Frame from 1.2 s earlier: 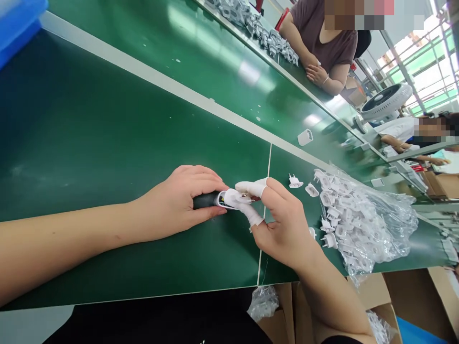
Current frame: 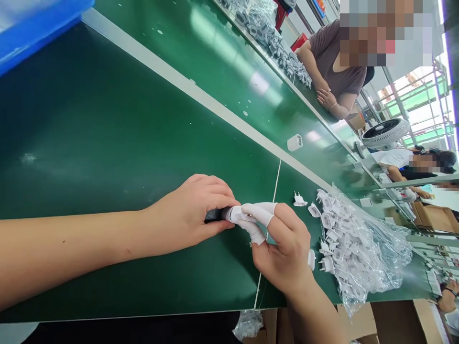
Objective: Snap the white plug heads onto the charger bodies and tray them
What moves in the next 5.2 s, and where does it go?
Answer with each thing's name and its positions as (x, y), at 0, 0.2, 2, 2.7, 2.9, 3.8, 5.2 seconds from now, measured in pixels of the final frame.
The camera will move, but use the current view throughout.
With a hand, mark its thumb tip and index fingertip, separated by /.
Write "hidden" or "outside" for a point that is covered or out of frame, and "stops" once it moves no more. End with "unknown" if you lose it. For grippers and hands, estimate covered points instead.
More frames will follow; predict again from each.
white charger body: (227, 214) (227, 215) outside hidden hidden hidden hidden
white two-pin plug head: (237, 214) (234, 215) outside hidden hidden hidden hidden
white charger body: (295, 142) (295, 142) (295, 142) (259, 95) (273, 114) (227, 209) (223, 207)
white two-pin plug head: (299, 201) (299, 201) (292, 201) (290, 205) (297, 208) (244, 214) (235, 210)
left hand: (234, 221)/(239, 219) (233, 220)/(239, 219) outside (249, 106)/(236, 88) (247, 114)/(240, 100) (233, 217)/(234, 210) (234, 217)/(232, 214)
right hand: (251, 216)/(240, 211) (250, 216)/(237, 211) (294, 206)/(288, 190) (270, 198)/(278, 193) (272, 207)/(282, 192) (249, 214)/(235, 203) (250, 210)/(241, 207)

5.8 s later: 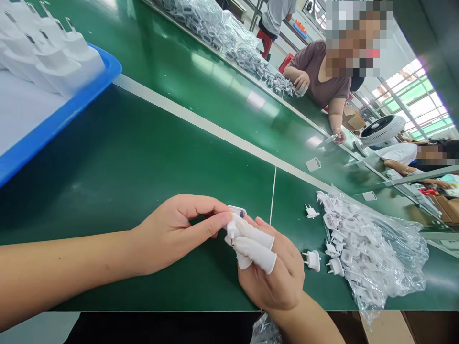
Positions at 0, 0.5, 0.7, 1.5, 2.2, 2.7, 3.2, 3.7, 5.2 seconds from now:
white charger body: (237, 212) (233, 214) (236, 213) (223, 214) (213, 210) outside hidden hidden hidden
white two-pin plug head: (234, 231) (219, 232) (224, 227) (230, 213) (218, 206) outside hidden hidden hidden
white charger body: (313, 164) (313, 164) (313, 164) (313, 164) (313, 164) (313, 164) (313, 164) (263, 127) (222, 210)
white two-pin plug head: (311, 211) (311, 211) (311, 211) (311, 211) (311, 211) (301, 206) (290, 200) (300, 195) (225, 207)
left hand: (231, 214)/(230, 235) (230, 196)/(214, 241) (222, 188)/(223, 217) (230, 219)/(234, 215) (215, 216)/(214, 199) outside unknown
right hand: (236, 239)/(234, 241) (226, 244)/(222, 249) (236, 232)/(234, 234) (240, 211)/(233, 212) (278, 195)/(287, 178) (298, 211)/(296, 197) (286, 198)/(281, 186) (295, 191)/(290, 177) (240, 205)/(224, 205)

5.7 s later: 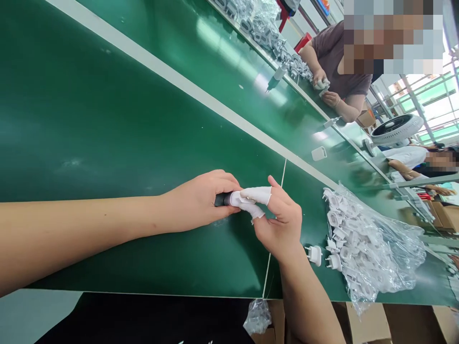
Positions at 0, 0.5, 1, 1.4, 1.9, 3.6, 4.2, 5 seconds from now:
white charger body: (229, 199) (227, 198) (227, 198) (241, 196) (242, 202) (72, 52) stops
white two-pin plug head: (237, 199) (235, 197) (235, 197) (240, 200) (239, 218) (43, 21) stops
white charger body: (319, 153) (319, 153) (319, 153) (319, 153) (319, 153) (319, 153) (250, 88) (238, 203)
white two-pin plug head: (314, 255) (314, 255) (314, 255) (314, 255) (314, 255) (307, 248) (292, 222) (275, 200)
left hand: (239, 207)/(243, 205) (238, 206)/(242, 205) (239, 207)/(242, 204) (231, 195)/(247, 192) (224, 203)/(256, 197) (94, 56)/outside (259, 100)/(246, 84) (211, 200)/(224, 155)
right hand: (251, 198)/(238, 197) (250, 197)/(236, 196) (251, 198)/(239, 197) (245, 202)/(253, 186) (253, 206)/(253, 197) (303, 247)/(308, 234) (289, 221)/(288, 205) (254, 206)/(265, 186)

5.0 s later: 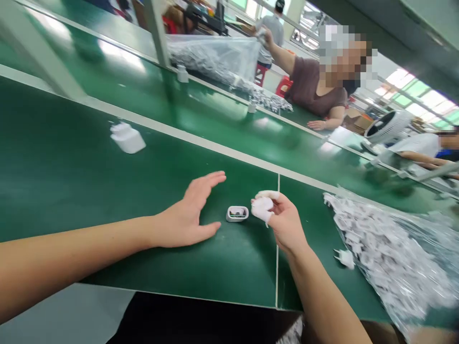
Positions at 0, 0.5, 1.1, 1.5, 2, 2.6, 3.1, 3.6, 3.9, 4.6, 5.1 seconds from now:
white charger body: (131, 141) (159, 126) (168, 104) (168, 104) hidden hidden hidden hidden hidden hidden hidden
white two-pin plug head: (120, 131) (155, 120) (164, 95) (164, 95) hidden hidden hidden hidden hidden hidden hidden
white charger body: (237, 213) (237, 213) (237, 213) (237, 214) (232, 217) (229, 218) (228, 218) (233, 212) (231, 209) (232, 210) (234, 212)
white two-pin plug head: (262, 205) (261, 212) (264, 200) (257, 206) (237, 214) (233, 215) (234, 217) (235, 215) (232, 222) (232, 222) (226, 220)
left hand: (216, 216)/(221, 180) (167, 126)/(160, 122) (203, 112)/(170, 95) (242, 228)/(236, 215) (241, 225)/(242, 221) (240, 223)/(243, 222) (240, 224)/(244, 222) (232, 218)/(241, 211) (221, 216)/(236, 211) (222, 218)/(237, 210) (223, 217)/(240, 210)
right hand: (245, 213)/(256, 197) (253, 213)/(258, 206) (260, 201)/(262, 197) (256, 208)/(258, 199) (245, 215)/(236, 210) (247, 215)/(236, 215) (254, 218)/(238, 215) (234, 223)/(246, 196) (241, 218)/(241, 208) (245, 222)/(236, 215) (243, 223)/(237, 207)

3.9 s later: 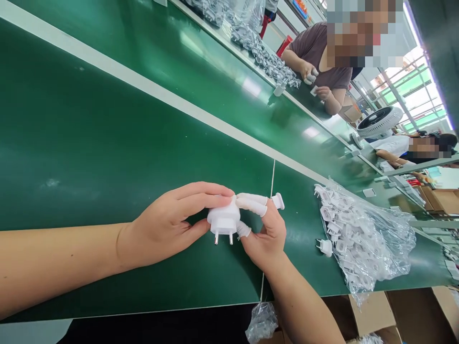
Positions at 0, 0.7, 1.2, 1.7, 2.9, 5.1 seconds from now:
white charger body: (224, 209) (225, 210) (229, 216) (215, 230) (121, 37) hidden
white two-pin plug head: (224, 225) (223, 224) (216, 224) (200, 246) (119, 28) hidden
left hand: (208, 211)/(229, 208) (209, 213)/(230, 206) (212, 216)/(234, 205) (223, 228)/(241, 202) (145, 47)/(134, 42) (125, 106)/(135, 109)
right hand: (234, 215)/(236, 204) (239, 220)/(230, 216) (236, 222)/(233, 207) (233, 235)/(218, 226) (226, 206)/(227, 195) (237, 211)/(229, 200)

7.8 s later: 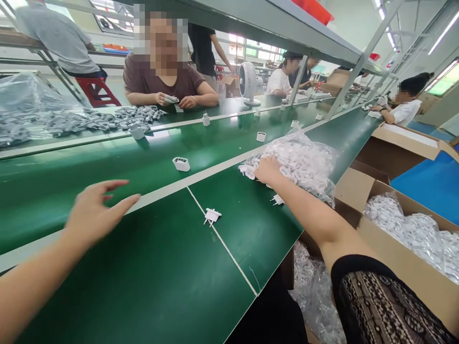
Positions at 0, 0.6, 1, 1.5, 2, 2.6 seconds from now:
white charger body: (181, 163) (158, 180) (118, 286) (150, 275) (148, 280) (147, 289)
white two-pin plug head: (212, 216) (212, 216) (212, 216) (194, 223) (152, 256) (116, 299)
right hand: (253, 170)/(258, 164) (253, 177)/(256, 176) (250, 188)/(249, 179) (191, 228)/(184, 219) (153, 252)/(153, 245) (145, 283)/(113, 291)

